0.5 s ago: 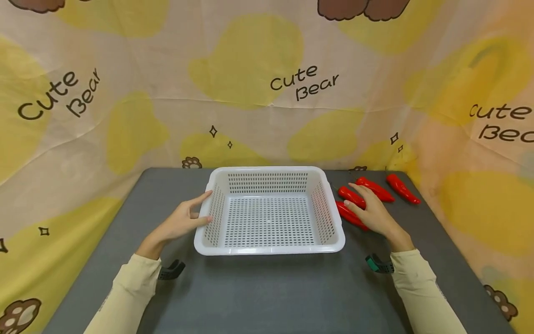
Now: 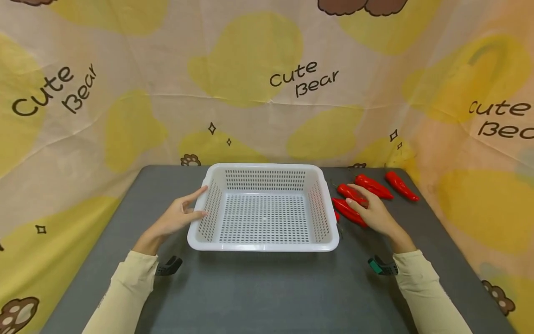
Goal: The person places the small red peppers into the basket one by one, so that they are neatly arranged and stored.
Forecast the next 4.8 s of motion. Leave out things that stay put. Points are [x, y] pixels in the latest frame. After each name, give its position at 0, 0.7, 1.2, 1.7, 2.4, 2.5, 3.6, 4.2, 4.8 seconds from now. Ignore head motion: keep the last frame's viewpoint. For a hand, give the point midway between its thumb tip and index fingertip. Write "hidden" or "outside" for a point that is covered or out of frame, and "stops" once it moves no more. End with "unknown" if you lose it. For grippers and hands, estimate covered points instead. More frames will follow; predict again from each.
red pepper: [336, 215] [336, 215] [336, 215] [336, 213] [337, 206] [338, 203] [345, 187] [349, 170] [325, 154]
right hand: [345, 194] [334, 206] [333, 210] [328, 212] [335, 202] [339, 200] [356, 185] [360, 157] [339, 137]

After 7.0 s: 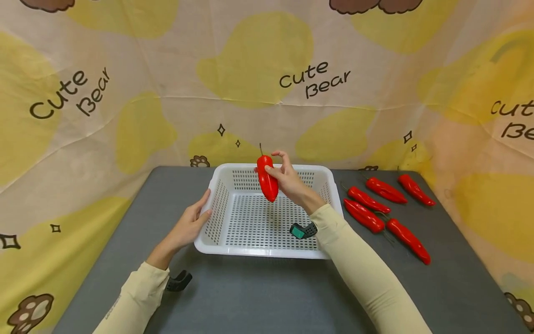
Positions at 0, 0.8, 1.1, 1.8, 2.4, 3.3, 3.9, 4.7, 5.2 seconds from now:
red pepper: [267, 179] [254, 189] [250, 183] [233, 190] [235, 201] [233, 214] stops
right hand: [266, 162] [249, 177] [245, 171] [229, 178] [229, 191] [229, 204] [229, 205] [234, 196] [234, 192]

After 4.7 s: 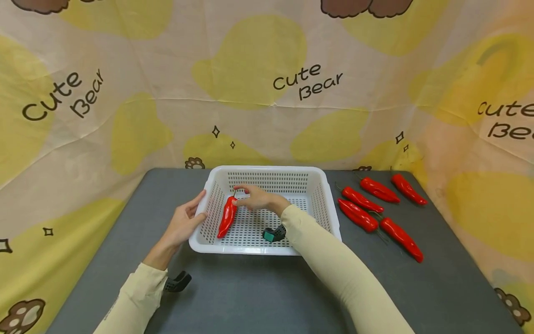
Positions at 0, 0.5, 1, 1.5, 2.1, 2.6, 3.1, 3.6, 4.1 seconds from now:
right hand: [229, 197] [229, 192] [253, 181] [288, 172] [334, 176] [360, 191] [381, 207] [387, 229] [390, 233]

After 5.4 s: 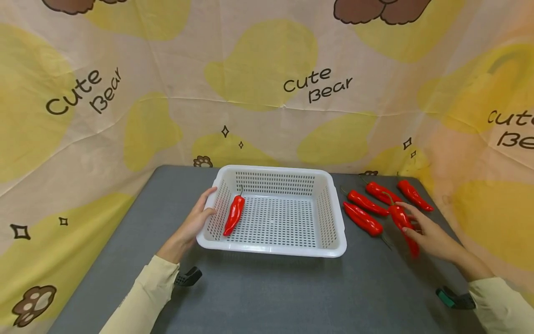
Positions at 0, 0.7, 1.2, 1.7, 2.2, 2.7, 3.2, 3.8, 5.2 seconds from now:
red pepper: [405, 228] [397, 212] [382, 206] [355, 195] [329, 189] [310, 182] [289, 170] [265, 170] [253, 190]
right hand: [396, 217] [385, 202] [376, 196] [350, 185] [326, 180] [307, 173] [287, 161] [264, 159] [249, 180]

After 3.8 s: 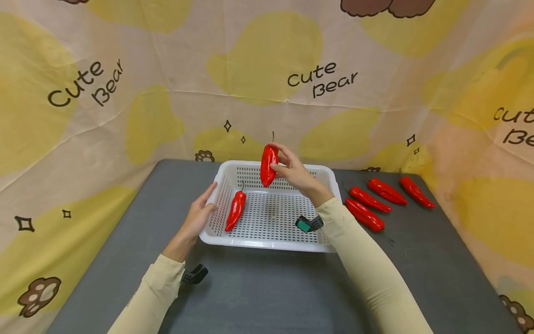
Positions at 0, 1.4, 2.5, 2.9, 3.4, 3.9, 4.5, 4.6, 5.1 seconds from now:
red pepper: [269, 165] [255, 185] [253, 209] [251, 211] [250, 210] stops
right hand: [267, 155] [251, 175] [248, 197] stops

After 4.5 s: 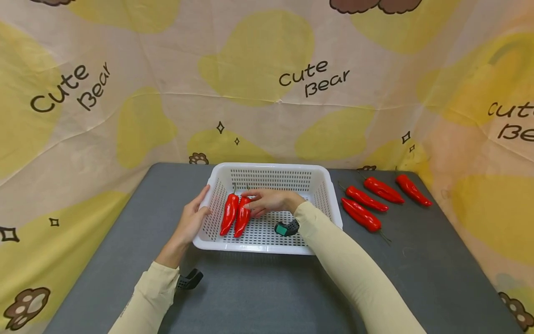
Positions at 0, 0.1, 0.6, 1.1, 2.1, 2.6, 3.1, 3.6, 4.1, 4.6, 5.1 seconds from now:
red pepper: [361, 214] [361, 214] [361, 214] [361, 214] [361, 214] [361, 214] [361, 214] [361, 214] [362, 214] [366, 214] [375, 194]
right hand: [240, 202] [240, 202] [240, 201] [240, 201] [264, 161] [297, 156] [345, 170] [366, 205] [367, 220] [374, 217] [390, 194]

